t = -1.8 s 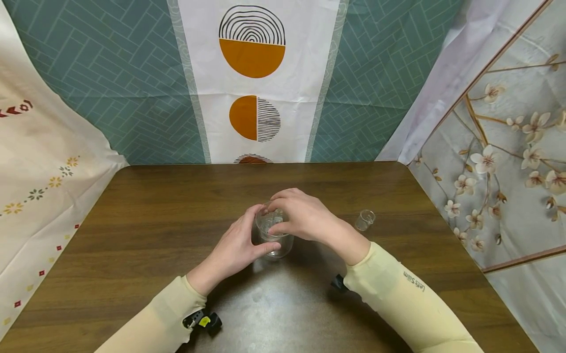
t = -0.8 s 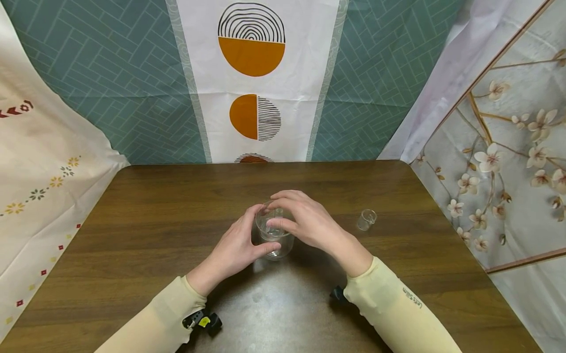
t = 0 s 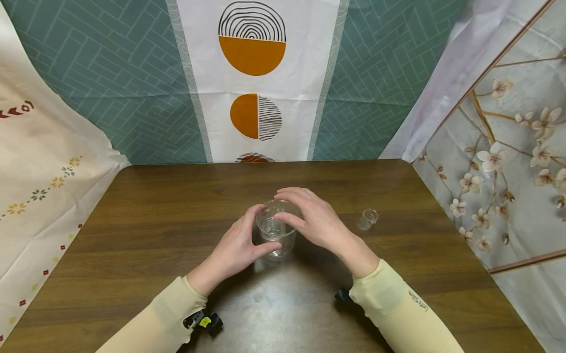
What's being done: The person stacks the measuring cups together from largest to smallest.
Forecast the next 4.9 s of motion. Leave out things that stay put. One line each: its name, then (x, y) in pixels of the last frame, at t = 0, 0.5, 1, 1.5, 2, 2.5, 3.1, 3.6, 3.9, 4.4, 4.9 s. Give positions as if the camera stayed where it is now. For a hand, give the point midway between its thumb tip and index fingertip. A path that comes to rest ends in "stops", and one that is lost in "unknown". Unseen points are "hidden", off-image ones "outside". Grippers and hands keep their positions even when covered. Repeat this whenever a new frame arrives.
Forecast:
right hand: (273, 208) (291, 197) (308, 195) (318, 195) (329, 197) (345, 195) (359, 206) (367, 215) stops

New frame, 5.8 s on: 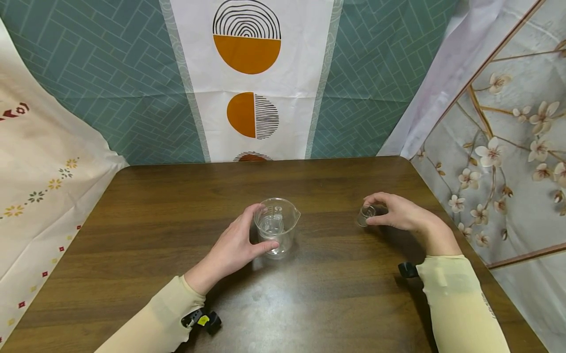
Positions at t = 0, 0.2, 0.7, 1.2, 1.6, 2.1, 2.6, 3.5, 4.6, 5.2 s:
smallest clear glass measuring cup: (365, 216) (364, 216) (357, 209) (346, 199) (332, 196) (310, 193) (294, 189) (275, 211) (272, 220) (272, 221)
right hand: (363, 215) (362, 214) (356, 207) (344, 197) (330, 194) (308, 191) (291, 187) (270, 212) (266, 221) (267, 224)

